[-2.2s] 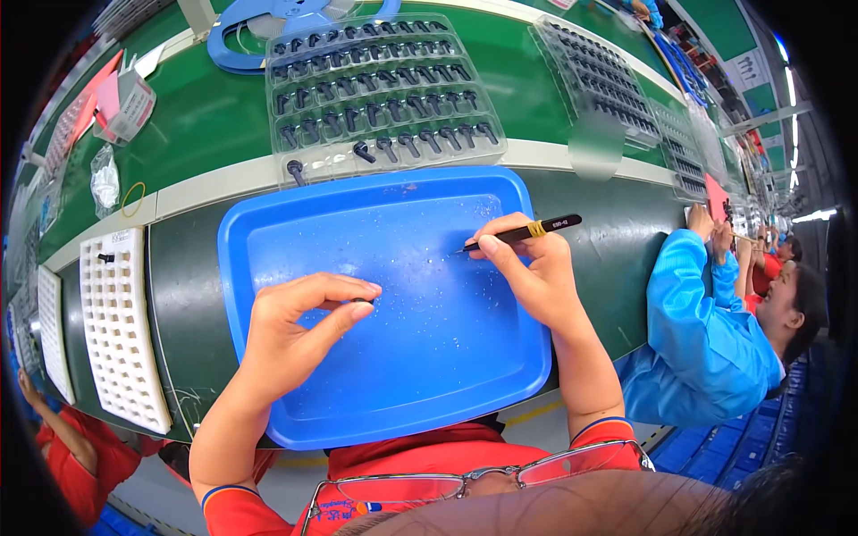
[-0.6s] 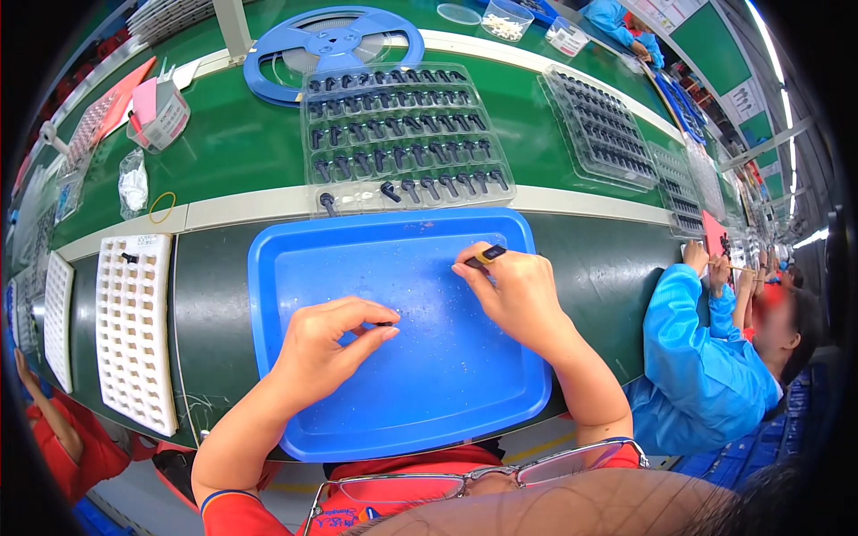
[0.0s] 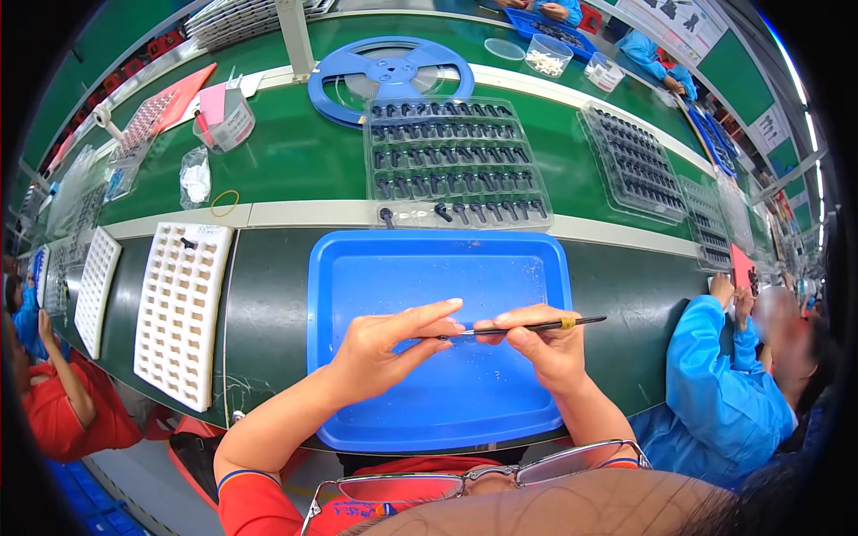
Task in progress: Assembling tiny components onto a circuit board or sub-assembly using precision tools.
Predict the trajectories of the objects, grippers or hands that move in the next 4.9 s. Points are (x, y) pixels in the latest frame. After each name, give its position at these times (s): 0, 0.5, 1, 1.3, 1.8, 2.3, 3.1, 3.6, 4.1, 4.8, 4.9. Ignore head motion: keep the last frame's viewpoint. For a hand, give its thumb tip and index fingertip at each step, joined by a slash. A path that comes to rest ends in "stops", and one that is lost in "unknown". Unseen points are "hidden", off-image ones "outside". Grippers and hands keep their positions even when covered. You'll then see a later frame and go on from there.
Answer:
black tweezers with yellow band: (531, 327) (521, 336) (521, 337) (521, 337) (544, 314) (553, 278) (537, 289) (534, 290) (522, 295) (522, 331) (521, 332)
left hand: (440, 344)/(457, 298) (444, 346)/(459, 295) (445, 347)/(460, 299) (443, 350)/(447, 335) (438, 342)/(444, 330) (436, 338)/(448, 302) (436, 339)/(447, 304) unknown
right hand: (510, 333)/(499, 320) (494, 345)/(480, 329) (491, 346)/(478, 332) (491, 348)/(479, 336) (523, 317)/(512, 303) (526, 286)/(522, 279) (510, 296)/(507, 293) (508, 297)/(505, 292) (502, 301)/(499, 294) (492, 340)/(480, 329) (491, 340)/(479, 329)

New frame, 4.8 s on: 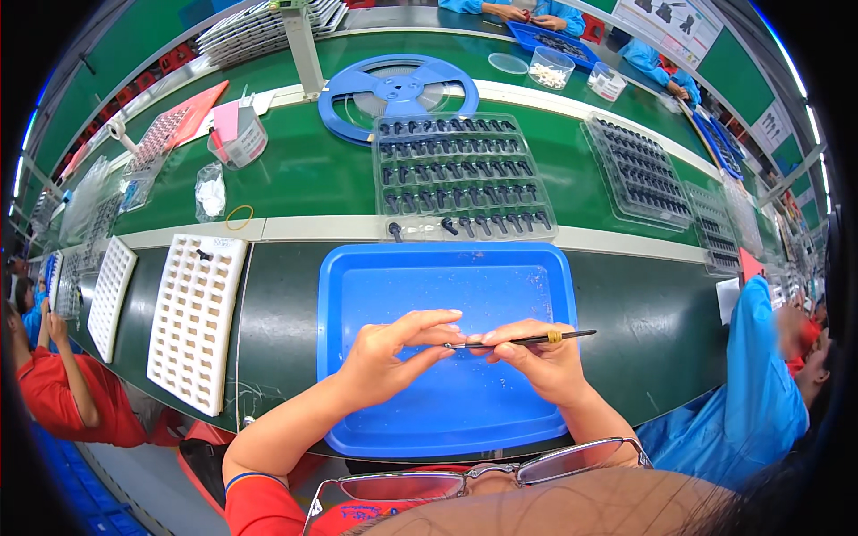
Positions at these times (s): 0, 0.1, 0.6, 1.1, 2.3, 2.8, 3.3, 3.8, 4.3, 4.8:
black tweezers with yellow band: (526, 340) (525, 340) (525, 341) (527, 345) (542, 312) (538, 312) (559, 301) (555, 301) stops
black earbud housing: (442, 346) (442, 346) (442, 348) (445, 350) (192, 263) (194, 270) stops
black earbud housing: (394, 230) (394, 230) (394, 230) (394, 230) (394, 230) (394, 230) (394, 230) (394, 232) (402, 236) (406, 265)
left hand: (445, 354)/(455, 312) (444, 354)/(456, 314) (444, 356)/(456, 317) (447, 356)/(460, 321) (197, 261)/(183, 247) (202, 275)/(184, 250) (329, 228)/(335, 210) (383, 243)/(392, 230) (392, 244)/(394, 234) (410, 244)/(405, 241)
right hand: (497, 349)/(484, 338) (496, 349)/(484, 338) (499, 348)/(487, 342) (499, 353)/(489, 345) (522, 315)/(513, 302) (518, 315)/(506, 306) (538, 301)/(525, 293) (537, 303)/(523, 294) (534, 306)/(520, 297) (530, 305)/(518, 291)

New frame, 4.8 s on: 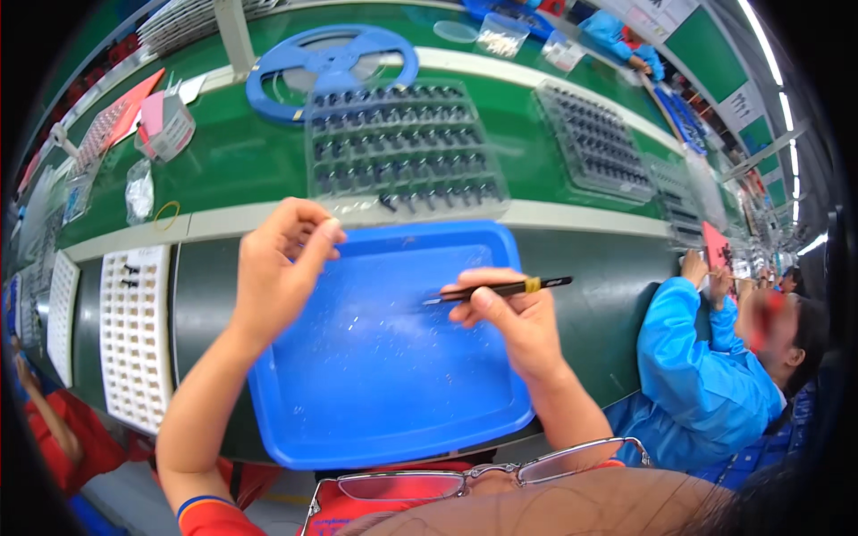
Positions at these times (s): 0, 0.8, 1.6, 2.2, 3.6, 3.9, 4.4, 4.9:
black tweezers with yellow band: (499, 289) (479, 293) (461, 286) (446, 281) (459, 305) (484, 276) (451, 257) (478, 269)
black earbud housing: (333, 254) (344, 318) (351, 324) hidden (358, 329) (370, 329) (370, 329) (360, 332)
left hand: (333, 230)/(328, 227) (353, 328)/(354, 310) (358, 332)/(363, 317) unknown
right hand: (474, 293)/(461, 276) (447, 306)/(442, 296) unknown

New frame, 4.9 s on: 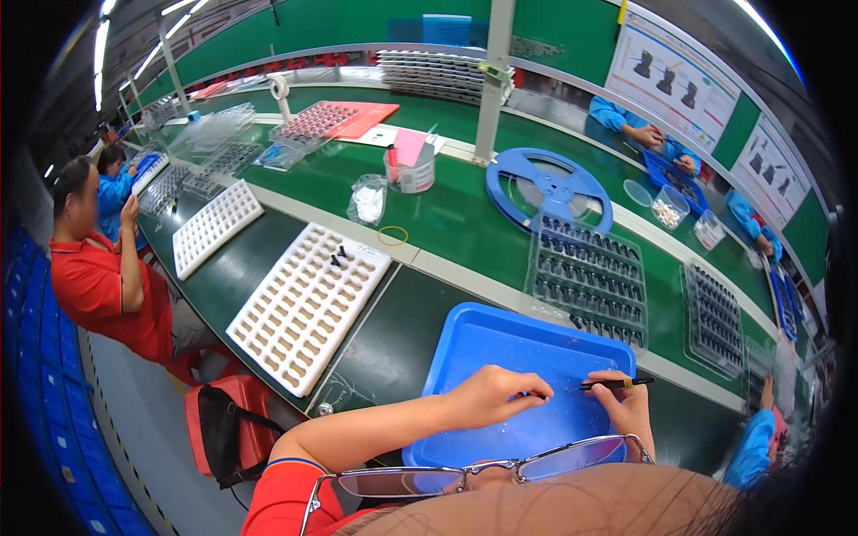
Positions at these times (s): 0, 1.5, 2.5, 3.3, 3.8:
black tweezers with yellow band: (615, 385) (598, 400) (605, 411) (596, 409) (620, 405)
right hand: (596, 384)/(593, 375) (575, 401)/(572, 396) (581, 408)/(576, 402) (575, 407)/(570, 400) (604, 403)/(598, 391)

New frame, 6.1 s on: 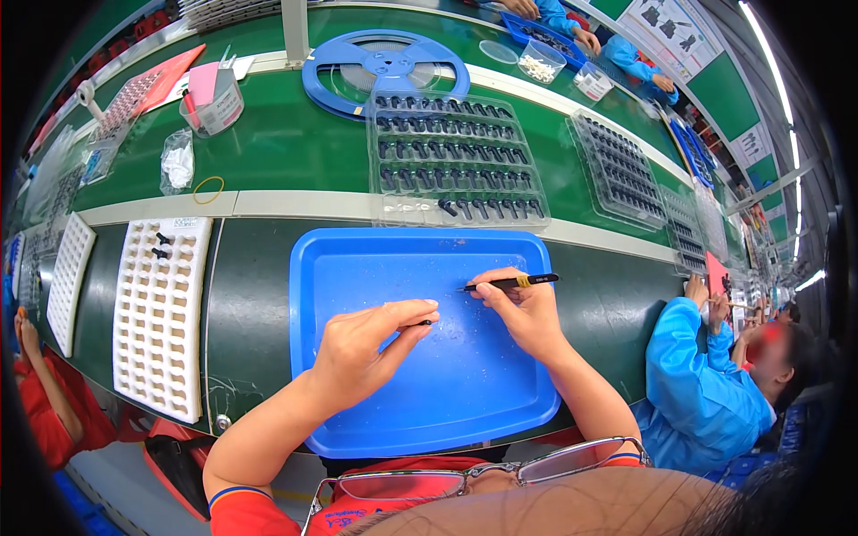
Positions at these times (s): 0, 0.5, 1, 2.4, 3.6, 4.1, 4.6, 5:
black tweezers with yellow band: (508, 283) (505, 282) (500, 280) (504, 313) (504, 316) (505, 317) (506, 319) (518, 311)
right hand: (481, 290)/(476, 283) (479, 288)/(474, 284) (476, 287)/(470, 282) (474, 320)/(464, 312) (477, 322)/(467, 312) (477, 324)/(466, 316) (477, 326)/(467, 318) (490, 317)/(478, 309)

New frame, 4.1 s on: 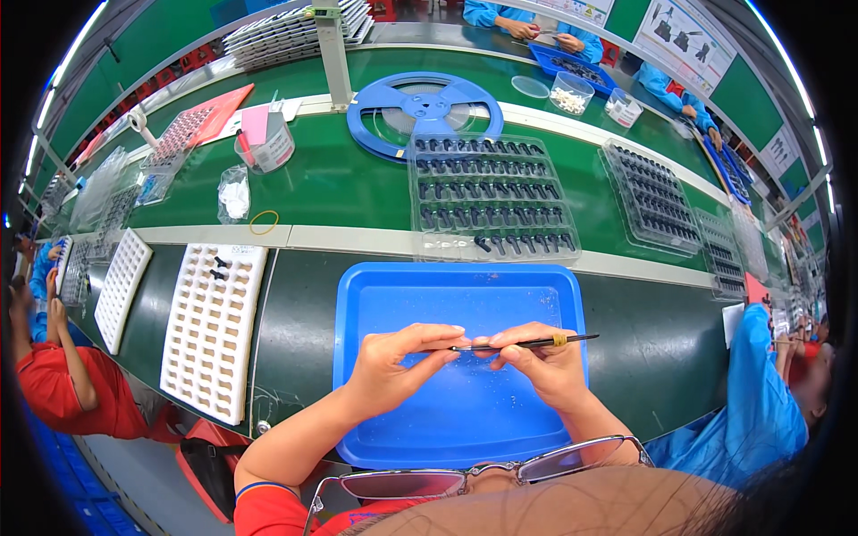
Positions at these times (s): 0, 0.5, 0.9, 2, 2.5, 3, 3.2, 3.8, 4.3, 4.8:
black tweezers with yellow band: (530, 344) (530, 345) (542, 339) (526, 323) (525, 324) (524, 327) (510, 320) (535, 344) (530, 344) (529, 339)
right hand: (503, 350)/(494, 343) (503, 352)/(494, 344) (514, 344)/(504, 337) (501, 331)/(497, 324) (499, 332)/(496, 325) (497, 333)/(495, 324) (491, 328)/(489, 322) (508, 350)/(497, 337) (500, 349)/(491, 338) (503, 341)/(494, 333)

